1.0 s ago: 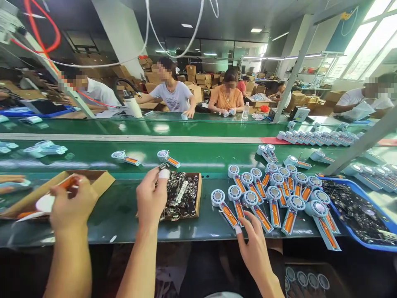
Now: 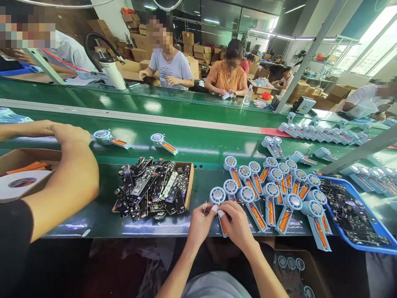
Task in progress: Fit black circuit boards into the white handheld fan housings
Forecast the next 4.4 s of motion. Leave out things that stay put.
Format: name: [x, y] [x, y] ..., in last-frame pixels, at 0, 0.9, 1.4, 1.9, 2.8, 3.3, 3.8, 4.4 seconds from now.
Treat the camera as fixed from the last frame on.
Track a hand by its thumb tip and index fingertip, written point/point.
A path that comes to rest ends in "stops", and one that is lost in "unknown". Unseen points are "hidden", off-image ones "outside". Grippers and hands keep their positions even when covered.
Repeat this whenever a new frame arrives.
white fan housing with orange battery: [220, 206] [215, 207] [216, 208] [215, 214] stops
black circuit board: [207, 209] [202, 225] [201, 225] [199, 226] [205, 220] [205, 219] [199, 219] [200, 218]
left hand: [217, 204]/[216, 212] [213, 219]/[214, 224] [210, 217]/[212, 221] [206, 220]/[206, 225] [201, 224]/[207, 227] [199, 225]/[209, 217] [205, 219]/[209, 221] [208, 218]/[208, 220]
right hand: [223, 210]/[217, 211] [220, 217]/[208, 214] [217, 217]/[210, 215] [215, 222]/[208, 224] [213, 220]/[211, 224] [216, 218]/[211, 224] [215, 219]/[206, 221] [212, 224]/[205, 220]

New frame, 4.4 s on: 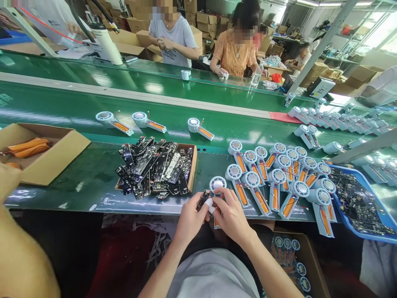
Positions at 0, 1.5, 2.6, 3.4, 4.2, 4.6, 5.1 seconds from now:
left hand: [212, 200]/[212, 202] [211, 194]/[212, 198] [206, 206]/[212, 207] [206, 205]/[213, 206] [205, 207]/[207, 200] [204, 210]/[212, 209] [208, 206]/[212, 200]
right hand: [216, 206]/[209, 202] [216, 205]/[211, 199] [220, 202]/[214, 204] [222, 200]/[213, 199] [225, 213]/[217, 205] [221, 202]/[215, 203] [219, 203]/[212, 203]

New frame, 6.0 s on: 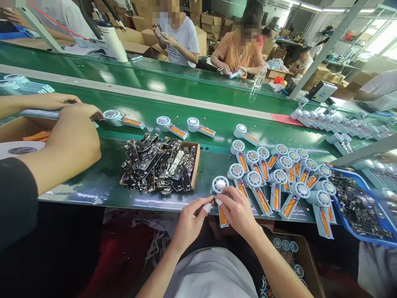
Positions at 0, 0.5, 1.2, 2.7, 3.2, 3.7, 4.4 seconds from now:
black circuit board: [204, 207] [206, 201] [206, 204] [235, 218] [236, 217] [234, 213] [225, 213]
left hand: [208, 204]/[215, 199] [203, 204]/[209, 194] [199, 213]/[216, 200] [217, 202]/[217, 199] [219, 202]/[217, 196] unknown
right hand: [224, 199]/[215, 198] [229, 202]/[218, 195] [220, 202]/[218, 203] [226, 201]/[223, 201] [230, 200]/[230, 197] [223, 208]/[226, 194] [220, 208]/[230, 226]

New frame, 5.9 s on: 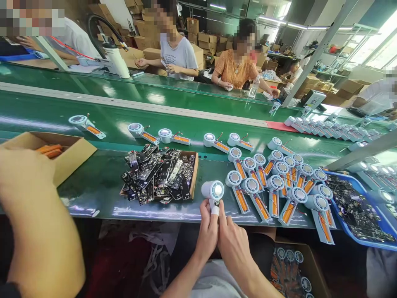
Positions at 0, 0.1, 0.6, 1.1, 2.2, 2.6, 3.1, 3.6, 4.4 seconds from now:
white fan housing with orange battery: [214, 201] [214, 200] [218, 193] [218, 189] stops
black circuit board: [217, 206] [217, 205] [221, 200] [217, 198] stops
white fan housing with orange battery: [238, 190] [238, 190] [238, 190] [238, 191] [246, 206] [244, 211] [240, 211] stops
black circuit board: hidden hidden hidden [158, 165] [211, 204] [228, 212] [223, 210] [222, 209] [225, 214]
left hand: [217, 207]/[213, 201] [217, 206]/[215, 200] [181, 178]/[182, 182] [169, 165]/[171, 165] [215, 214]/[213, 210] [231, 217]/[232, 211] [231, 211]/[232, 212] [230, 209]/[228, 215] [230, 211]/[233, 214]
right hand: [226, 227]/[218, 202] [224, 226]/[219, 200] [222, 209]/[221, 192] [248, 199]/[243, 189] [255, 216]/[246, 211] [244, 211]/[238, 210] [236, 212]/[228, 207] [238, 215]/[228, 213] [238, 217]/[228, 213]

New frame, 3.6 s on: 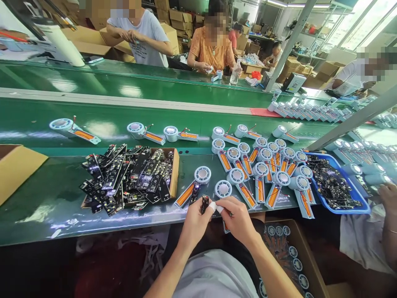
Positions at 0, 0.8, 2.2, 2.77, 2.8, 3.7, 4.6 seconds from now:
left hand: [214, 204]/[212, 209] [214, 205]/[218, 208] [210, 211]/[212, 221] [207, 213]/[212, 218] [207, 212]/[212, 218] [198, 217]/[217, 200] [209, 209]/[219, 201]
right hand: [222, 207]/[212, 207] [223, 209]/[212, 208] [219, 206]/[218, 213] [222, 203]/[214, 203] [221, 204]/[213, 203] [237, 201]/[227, 195] [222, 203]/[217, 203]

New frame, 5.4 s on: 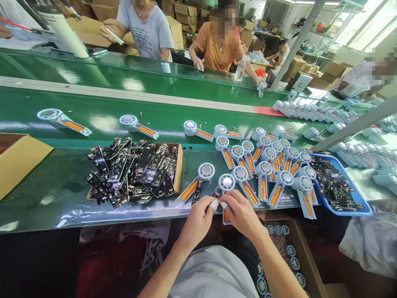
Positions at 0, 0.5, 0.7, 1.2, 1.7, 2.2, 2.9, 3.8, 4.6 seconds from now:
white fan housing with orange battery: [226, 196] [227, 197] [227, 196] [227, 197] [227, 198] [226, 198] [226, 197] [226, 198] [219, 195]
black circuit board: [216, 195] [214, 202] [216, 201] [210, 204] [212, 200] [212, 199] [216, 194] [236, 217] [232, 210]
left hand: [217, 201]/[222, 208] [212, 206]/[218, 197] [212, 209]/[220, 197] [213, 205]/[221, 197] [206, 207]/[217, 193] [207, 206]/[214, 191] [210, 210]/[218, 197] [220, 202]/[223, 200] [217, 197]/[217, 191]
right hand: [227, 202]/[218, 203] [226, 198]/[220, 200] [225, 199]/[221, 203] [224, 198]/[216, 198] [231, 192]/[228, 190] [224, 196]/[221, 194] [224, 199]/[217, 199] [228, 198]/[228, 200] [232, 207]/[229, 211]

